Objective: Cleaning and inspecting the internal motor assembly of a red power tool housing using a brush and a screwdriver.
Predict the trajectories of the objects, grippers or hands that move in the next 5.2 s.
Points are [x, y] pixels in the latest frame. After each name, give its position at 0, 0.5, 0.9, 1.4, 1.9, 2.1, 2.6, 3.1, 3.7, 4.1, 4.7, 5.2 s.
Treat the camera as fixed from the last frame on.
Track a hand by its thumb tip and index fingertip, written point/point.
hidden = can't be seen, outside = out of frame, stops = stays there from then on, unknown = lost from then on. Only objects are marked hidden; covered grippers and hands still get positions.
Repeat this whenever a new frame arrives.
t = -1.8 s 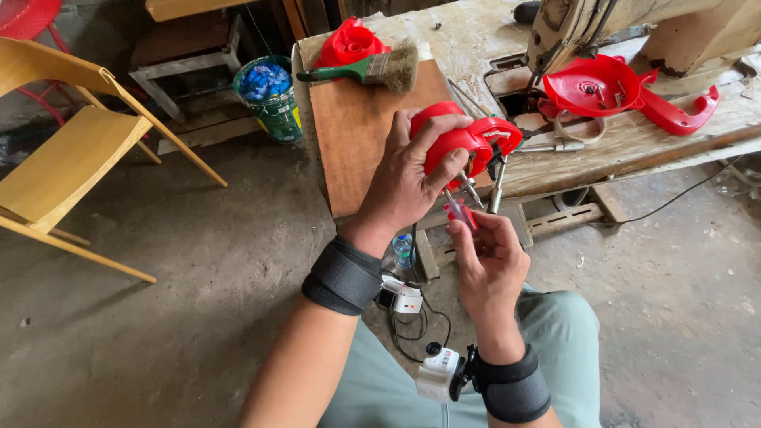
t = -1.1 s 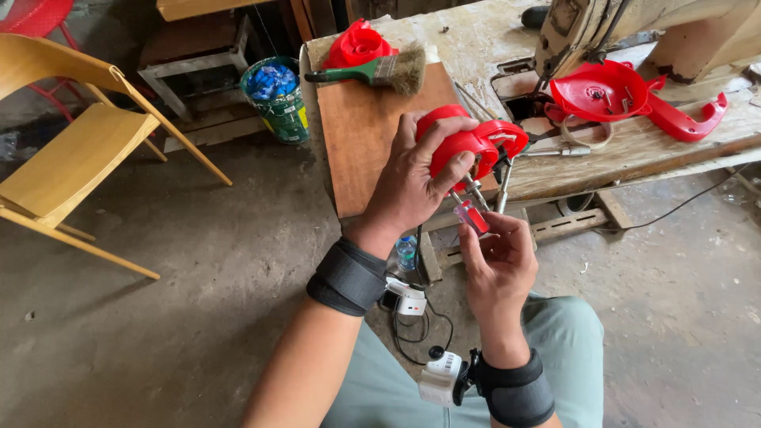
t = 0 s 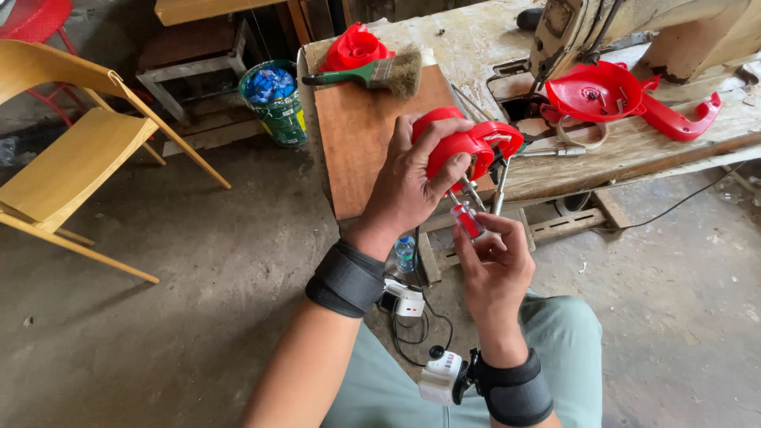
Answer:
right hand: [457, 232]/[478, 219] [457, 229]/[479, 218] [454, 231]/[478, 219] [454, 231]/[476, 219] [452, 231]/[473, 221] [471, 223]/[467, 222] [461, 229]/[479, 221] [468, 227]/[475, 221] [454, 231]/[476, 221] [442, 235]/[465, 229] [472, 222]/[465, 225] [461, 232]/[480, 219]

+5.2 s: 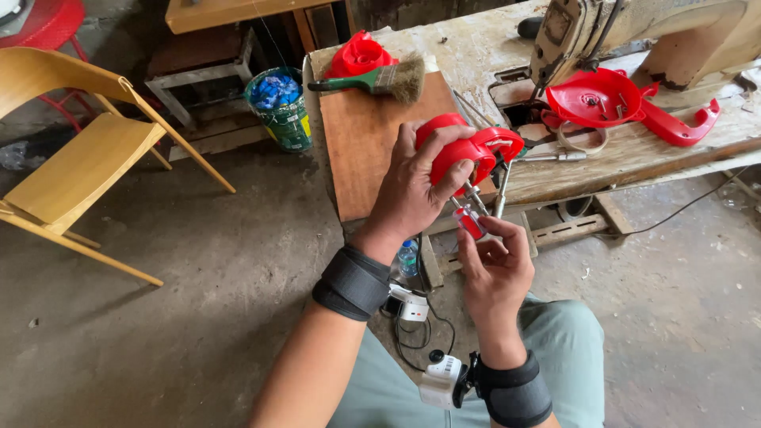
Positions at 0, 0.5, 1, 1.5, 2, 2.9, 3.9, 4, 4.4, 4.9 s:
right hand: [462, 235]/[481, 222] [470, 228]/[466, 227] [462, 232]/[477, 224] [473, 227]/[473, 222] [464, 231]/[480, 217] [468, 230]/[478, 221] stops

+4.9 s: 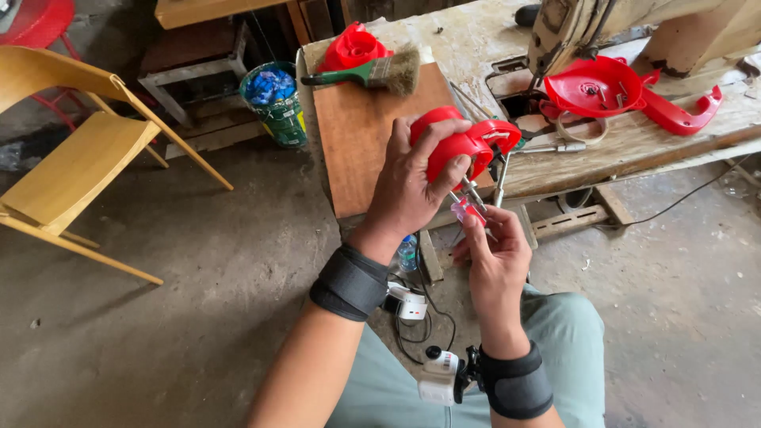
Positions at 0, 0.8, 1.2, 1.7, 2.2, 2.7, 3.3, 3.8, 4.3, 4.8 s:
right hand: [471, 218]/[472, 213] [456, 223]/[475, 214] [452, 224]/[472, 213] [452, 224]/[470, 216] [462, 225]/[473, 214] [458, 224]/[476, 214] [454, 220]/[474, 214] [462, 221]/[477, 214] [456, 224]/[475, 217] [463, 219]/[470, 219]

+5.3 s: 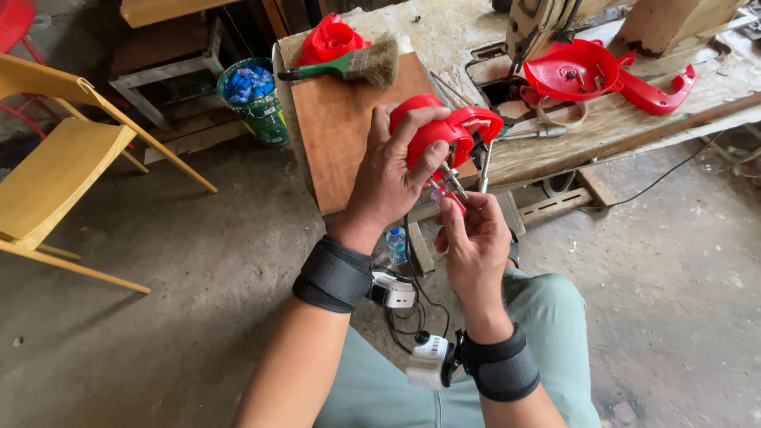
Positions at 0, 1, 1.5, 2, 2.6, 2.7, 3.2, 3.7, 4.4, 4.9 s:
red power tool housing with motor: [445, 134] [450, 119] [421, 123] [414, 113] [429, 55] [437, 9] outside outside hidden hidden
stubby screwdriver with red and clear handle: [446, 197] [503, 173] [564, 135] [583, 54] [617, 60] [638, 39] outside outside outside outside
left hand: [446, 143]/[443, 108] [450, 128]/[443, 97] [397, 116]/[396, 98] [385, 100]/[388, 91] [410, 36]/[403, 36] outside outside outside unknown
right hand: [448, 201]/[450, 203] [500, 180]/[509, 170] [560, 139]/[573, 126] [572, 55]/[585, 50] [600, 56]/[616, 66] [617, 40]/[632, 49] outside outside outside outside

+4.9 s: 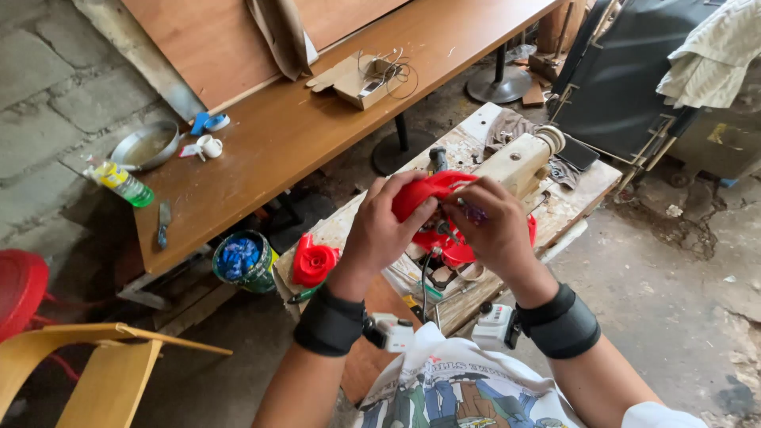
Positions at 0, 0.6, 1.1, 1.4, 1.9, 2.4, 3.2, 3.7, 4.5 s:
red power tool housing with motor: [435, 204] [401, 200] [364, 220] [364, 252] [370, 324] [379, 323] [381, 321] [384, 326] [378, 324]
stubby screwdriver with red and clear handle: [471, 210] [439, 211] [396, 235] [390, 258] [381, 312] [389, 313] [392, 308] [392, 312] [380, 310]
left hand: [434, 202]/[421, 175] [396, 205]/[379, 178] [361, 226]/[342, 202] [361, 257]/[344, 237] [361, 317]/[351, 308] [370, 317]/[361, 307] stops
right hand: [450, 210]/[452, 199] [431, 221]/[428, 197] [391, 243]/[389, 222] [384, 267]/[383, 249] [374, 317]/[379, 305] [384, 320]/[384, 306] [383, 311]/[391, 307] [389, 316]/[388, 300] [380, 318]/[378, 304]

